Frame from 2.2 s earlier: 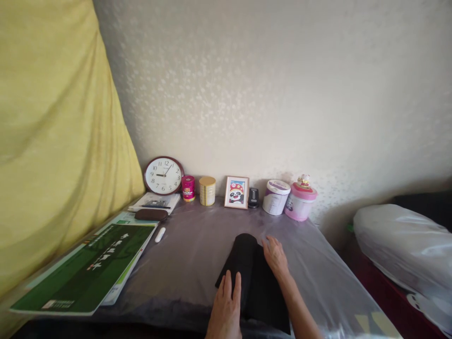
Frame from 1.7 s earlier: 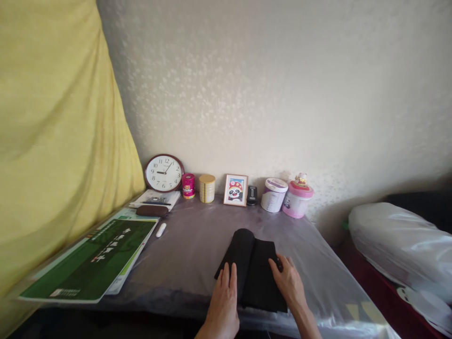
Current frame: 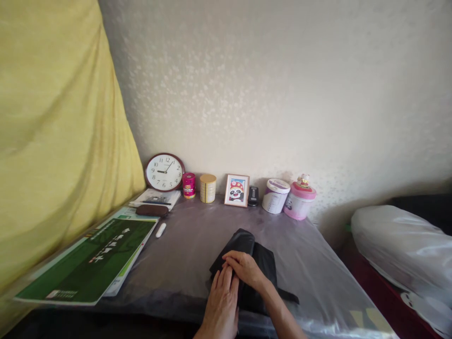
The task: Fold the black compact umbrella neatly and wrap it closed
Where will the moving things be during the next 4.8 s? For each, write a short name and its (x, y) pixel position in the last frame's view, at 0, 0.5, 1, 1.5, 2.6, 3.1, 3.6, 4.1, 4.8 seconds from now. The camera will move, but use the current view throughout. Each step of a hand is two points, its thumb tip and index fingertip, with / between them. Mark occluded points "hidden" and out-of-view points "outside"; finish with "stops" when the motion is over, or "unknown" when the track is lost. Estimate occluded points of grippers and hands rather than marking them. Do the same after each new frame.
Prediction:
left hand: (234, 309)/(239, 273) (226, 308)/(236, 273) (226, 311)/(231, 267) (225, 305)/(229, 267) (225, 306)/(228, 271) (226, 301)/(222, 278) (233, 299)/(235, 269) (230, 302)/(235, 270) (231, 300)/(233, 265)
right hand: (228, 257)/(221, 260) (232, 251)/(226, 251) (250, 231)/(245, 231) (275, 256)/(271, 261) (239, 238)/(240, 235) (233, 240)/(230, 244) (228, 254)/(222, 255) (235, 236)/(230, 236) (242, 238)/(238, 233)

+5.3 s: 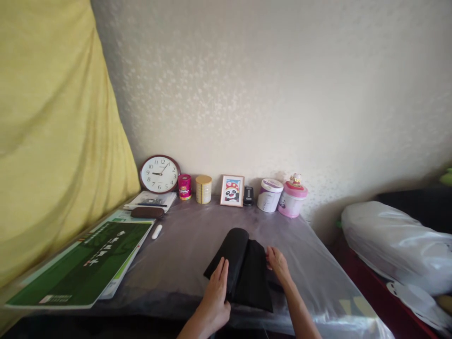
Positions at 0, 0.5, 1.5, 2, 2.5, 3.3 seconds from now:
left hand: (221, 304)/(227, 261) (222, 305)/(226, 261) (221, 308)/(225, 264) (220, 304)/(223, 270) (228, 304)/(235, 265) (217, 312)/(227, 263)
right hand: (269, 248)/(263, 253) (264, 249)/(263, 257) (242, 228)/(240, 232) (233, 230)/(233, 229) (227, 237)/(224, 240) (233, 229)/(228, 227)

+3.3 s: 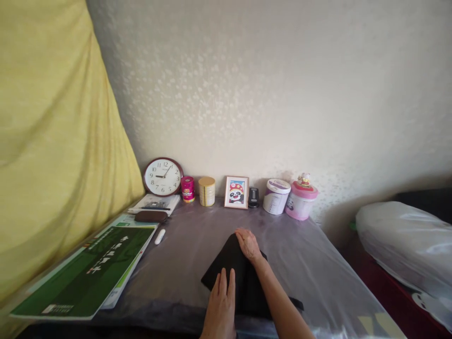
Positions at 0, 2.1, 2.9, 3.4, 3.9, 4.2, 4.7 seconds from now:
left hand: (221, 329)/(231, 273) (225, 314)/(225, 267) (227, 317)/(226, 270) (226, 318)/(227, 272) (225, 317)/(227, 282) (225, 298)/(236, 278) (222, 294)/(233, 275)
right hand: (238, 235)/(233, 233) (266, 266)/(259, 263) (251, 247)/(249, 249) (234, 246)/(236, 241) (229, 248)/(226, 251) (226, 258)/(221, 262) (235, 231)/(230, 234)

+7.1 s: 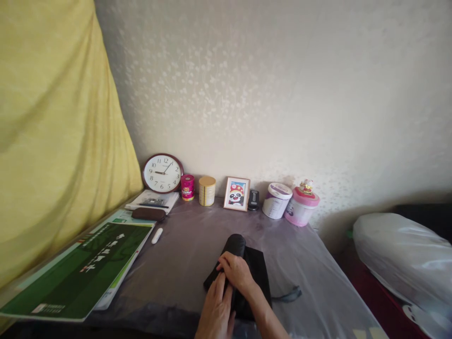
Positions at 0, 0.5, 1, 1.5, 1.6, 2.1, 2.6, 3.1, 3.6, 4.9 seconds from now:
left hand: (226, 314)/(233, 281) (221, 315)/(232, 278) (217, 326)/(229, 275) (218, 325)/(229, 275) (218, 325)/(229, 276) (217, 332)/(226, 281) (216, 324)/(222, 285) (227, 306)/(228, 283) (224, 308)/(229, 279) (217, 321)/(226, 272)
right hand: (222, 257)/(219, 267) (226, 255)/(220, 259) (250, 237)/(247, 234) (259, 268)/(259, 264) (257, 268)/(257, 263) (231, 251)/(232, 244) (226, 253)/(227, 245) (223, 255)/(220, 263) (224, 264)/(218, 266) (258, 267)/(256, 265)

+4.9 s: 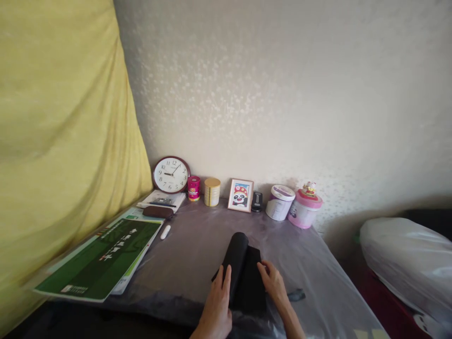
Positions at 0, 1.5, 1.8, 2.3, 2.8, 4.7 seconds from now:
left hand: (220, 312)/(229, 267) (217, 310)/(223, 265) (225, 307)/(224, 269) (221, 308)/(225, 273) (217, 312)/(224, 271) (216, 305)/(218, 262)
right hand: (260, 264)/(258, 263) (227, 249)/(226, 256) (227, 250)/(225, 257) (225, 261)/(219, 262) (231, 237)/(225, 239) unknown

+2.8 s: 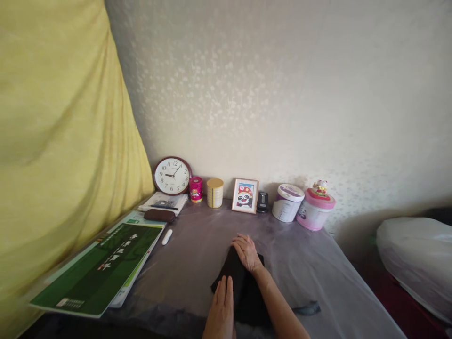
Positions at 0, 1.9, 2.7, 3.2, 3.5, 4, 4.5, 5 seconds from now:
left hand: (223, 328)/(229, 280) (222, 321)/(223, 271) (222, 322)/(224, 275) (221, 325)/(221, 277) (218, 317)/(216, 278) (221, 310)/(227, 281) (221, 315)/(226, 281) (223, 311)/(225, 275)

